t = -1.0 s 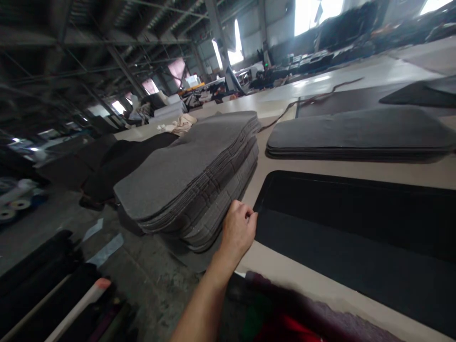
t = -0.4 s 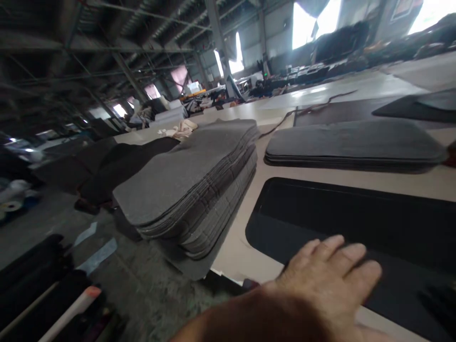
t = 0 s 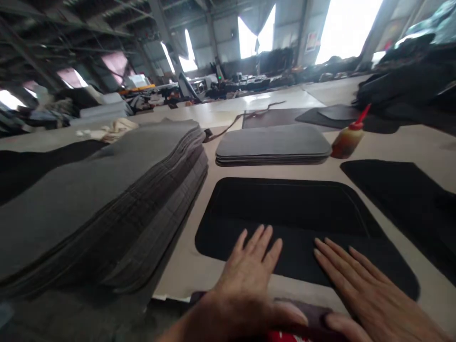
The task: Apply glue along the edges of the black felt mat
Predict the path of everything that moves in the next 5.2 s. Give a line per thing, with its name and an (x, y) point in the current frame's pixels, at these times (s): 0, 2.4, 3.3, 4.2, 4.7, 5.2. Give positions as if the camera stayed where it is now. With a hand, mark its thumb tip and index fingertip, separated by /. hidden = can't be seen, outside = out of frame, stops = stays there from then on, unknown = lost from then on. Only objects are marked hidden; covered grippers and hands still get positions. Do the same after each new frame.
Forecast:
glue bottle with red nozzle: (348, 140) (303, 171) (227, 230) (211, 231) (205, 229) (214, 228)
left hand: (305, 325)/(281, 241) (212, 247)/(203, 217) (216, 256)/(187, 213) (217, 256)/(191, 213) stops
right hand: (328, 308)/(319, 260) (305, 185)/(302, 165) (236, 229)/(233, 221) (225, 224)/(223, 224) (218, 223)/(220, 222) (227, 222)/(228, 222)

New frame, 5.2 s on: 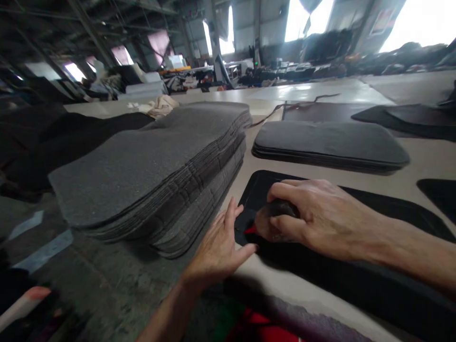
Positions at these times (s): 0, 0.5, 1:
glue bottle with red nozzle: (274, 221) (358, 249) outside
right hand: (283, 218)/(283, 218) (360, 245)/(368, 250) outside

